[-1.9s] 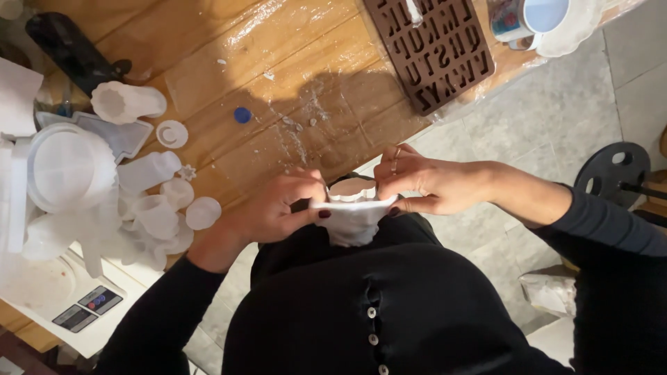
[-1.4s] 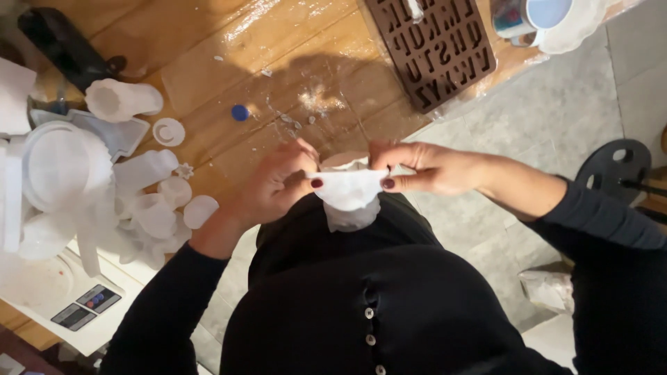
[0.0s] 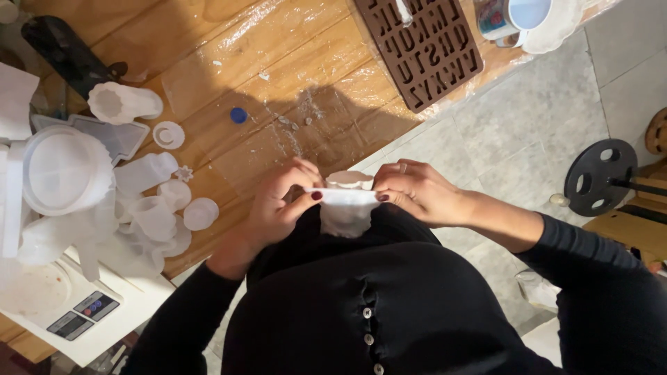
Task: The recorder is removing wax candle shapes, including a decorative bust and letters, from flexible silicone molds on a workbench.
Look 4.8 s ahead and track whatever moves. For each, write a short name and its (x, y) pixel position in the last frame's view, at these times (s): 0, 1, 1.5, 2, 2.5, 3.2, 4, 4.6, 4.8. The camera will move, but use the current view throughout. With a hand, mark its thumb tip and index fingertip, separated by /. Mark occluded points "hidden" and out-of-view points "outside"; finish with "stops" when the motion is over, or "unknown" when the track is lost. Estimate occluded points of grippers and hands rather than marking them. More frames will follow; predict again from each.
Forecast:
translucent white silicone bust mold: (347, 210) (345, 211) (334, 181) (336, 170) (321, 133) (319, 136) (320, 143) (320, 159) (322, 169)
white bust candle: (348, 182) (344, 185) (331, 151) (333, 137) (317, 96) (313, 98) (313, 104) (313, 123) (316, 135)
left hand: (318, 195)/(310, 193) (322, 221)/(321, 214) (323, 207)/(306, 171) (317, 211)/(309, 160) (303, 168)/(282, 128) (300, 172)/(281, 130) (303, 180)/(284, 140) (302, 196)/(293, 147) (301, 197)/(293, 158)
right hand: (380, 200)/(382, 196) (377, 208)/(380, 193) (361, 189)/(357, 172) (362, 205)/(356, 153) (353, 171)/(351, 126) (344, 175)/(340, 122) (348, 178)/(343, 132) (346, 158)/(338, 140) (330, 164)/(342, 156)

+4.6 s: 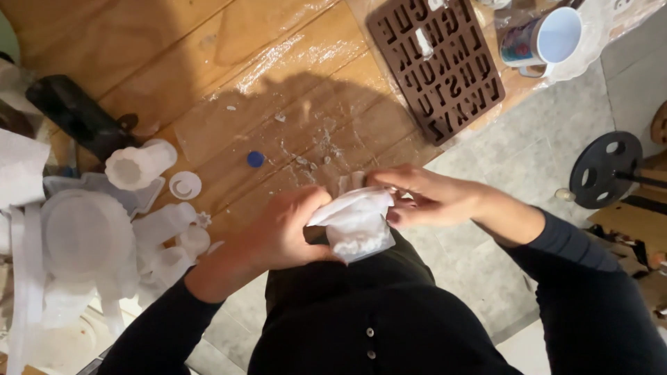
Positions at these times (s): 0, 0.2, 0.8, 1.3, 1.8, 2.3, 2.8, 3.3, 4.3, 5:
translucent white silicone bust mold: (357, 222) (358, 228) (355, 233) (365, 237) (359, 216) (359, 229) (364, 239) (362, 239) (386, 345) (338, 268)
white bust candle: (348, 184) (351, 193) (347, 192) (356, 196) (350, 179) (355, 189) (360, 198) (351, 200) (368, 292) (335, 217)
left hand: (339, 256)/(328, 208) (337, 254)/(328, 217) (340, 249)/(324, 231) (344, 269)/(325, 234) (333, 228)/(321, 219) (318, 229)/(319, 223) (326, 237)/(323, 238) (323, 240)/(320, 240) (325, 332)/(305, 337) (323, 238)/(285, 257)
right hand: (387, 226)/(375, 203) (367, 226)/(378, 216) (384, 230)/(390, 215) (393, 245)/(395, 213) (380, 213)/(388, 190) (379, 222)/(394, 206) (391, 231)/(404, 214) (379, 225)/(393, 211) (443, 267)/(449, 268) (379, 218)/(390, 216)

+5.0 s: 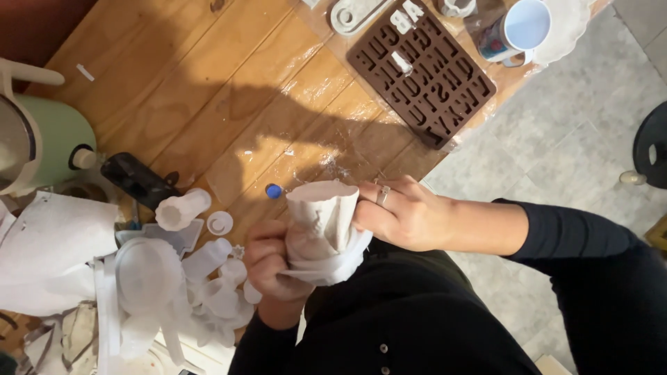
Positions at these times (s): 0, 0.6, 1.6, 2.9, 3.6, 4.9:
translucent white silicone bust mold: (329, 266) (320, 299) (298, 267) (320, 301) (327, 281) (314, 202)
white bust candle: (322, 222) (318, 241) (305, 216) (315, 249) (327, 229) (311, 164)
left hand: (316, 242)/(284, 260) (318, 255)/(270, 282) (268, 231)/(248, 240) (280, 254)/(280, 257) (309, 223)/(280, 248) (287, 182)/(280, 207)
right hand: (361, 218)/(368, 215) (384, 263)/(377, 254) (340, 265)/(347, 254) (365, 319)/(366, 312) (385, 289)/(386, 291) (335, 208)/(351, 200)

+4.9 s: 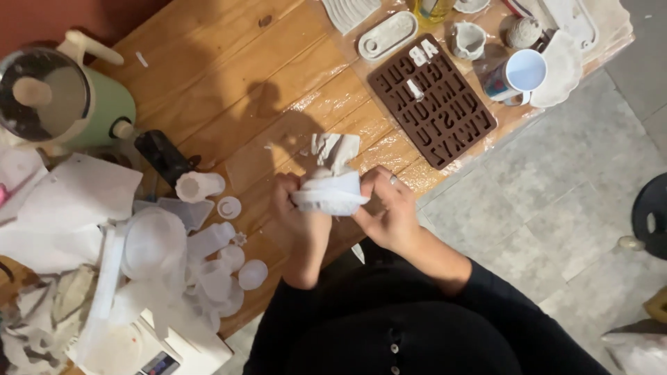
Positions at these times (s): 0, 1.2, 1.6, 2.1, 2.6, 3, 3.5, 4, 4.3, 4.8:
translucent white silicone bust mold: (330, 195) (325, 191) (343, 194) (376, 242) (362, 200) (364, 206) (368, 194) (372, 175) (374, 173) (375, 155)
white bust candle: (333, 161) (361, 173) (384, 164) (426, 203) (397, 226) (393, 203) (395, 191) (393, 185) (395, 177) (393, 157)
left hand: (310, 175)/(300, 196) (306, 194)/(300, 196) (322, 201)/(309, 202) (347, 243)/(348, 249) (341, 189)/(341, 192) (354, 224)/(350, 215) (361, 223)/(350, 202) (370, 205)/(345, 193) (369, 189)/(350, 186) (362, 161)/(356, 160)
right hand: (348, 202)/(364, 195) (354, 192)/(349, 167) (382, 184)/(372, 155) (425, 236)/(419, 201) (407, 239)/(399, 235) (389, 241)/(367, 194) (371, 213)/(375, 170) (382, 195)/(392, 149) (383, 189)/(400, 144) (380, 172)/(400, 132)

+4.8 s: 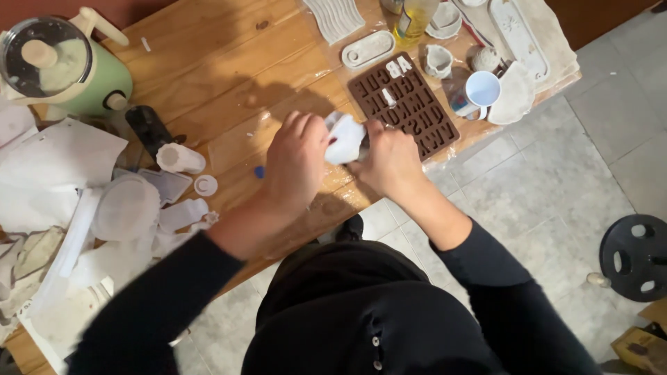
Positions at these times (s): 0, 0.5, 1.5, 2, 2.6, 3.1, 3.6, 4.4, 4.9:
translucent white silicone bust mold: (343, 140) (347, 122) (346, 142) (350, 152) (347, 143) (337, 136) (335, 132) (334, 131) (328, 124)
white bust candle: (362, 149) (361, 139) (371, 163) (367, 172) (357, 168) (351, 166) (350, 166) (349, 159) (350, 155)
left hand: (329, 138)/(323, 134) (328, 113)/(322, 117) (326, 130)/(326, 113) (333, 158)/(328, 152) (321, 117)/(314, 116) (308, 96)/(300, 98) (311, 84)/(310, 88) (312, 92)/(303, 89) (301, 90)/(291, 87)
right hand: (350, 162)/(368, 128) (347, 152)/(366, 121) (358, 184)/(346, 160) (346, 199)/(345, 166) (347, 189)/(342, 159) (344, 186)/(342, 152) (343, 187)/(343, 168) (346, 183)/(340, 153) (348, 179)/(346, 148)

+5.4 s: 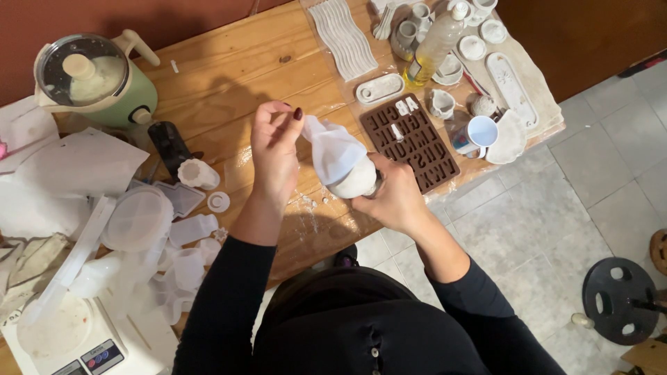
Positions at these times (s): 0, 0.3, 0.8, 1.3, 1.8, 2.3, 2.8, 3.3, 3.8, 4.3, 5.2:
translucent white silicone bust mold: (333, 150) (331, 150) (329, 143) (348, 147) (353, 161) (364, 161) (365, 134) (384, 126) (390, 138) (363, 148) (373, 155)
white bust candle: (355, 180) (354, 177) (352, 165) (368, 178) (363, 203) (368, 202) (375, 174) (395, 176) (396, 189) (379, 195) (383, 205)
left hand: (297, 114)/(288, 110) (310, 138)/(303, 123) (352, 180)/(302, 114) (347, 192)/(329, 145) (346, 189)/(331, 178) (345, 182)/(339, 172) (373, 194)/(327, 107) (385, 166)/(383, 137) (380, 173)/(382, 148) (383, 154)/(355, 164) (392, 152)/(391, 122)
right hand: (352, 198)/(361, 165) (352, 187)/(364, 152) (354, 185)/(358, 136) (360, 207)/(351, 169) (360, 231)/(346, 193) (382, 226)/(346, 186) (386, 200)/(383, 141) (401, 190)/(378, 148) (390, 205)/(370, 169) (395, 192)/(360, 172) (418, 201)/(341, 194)

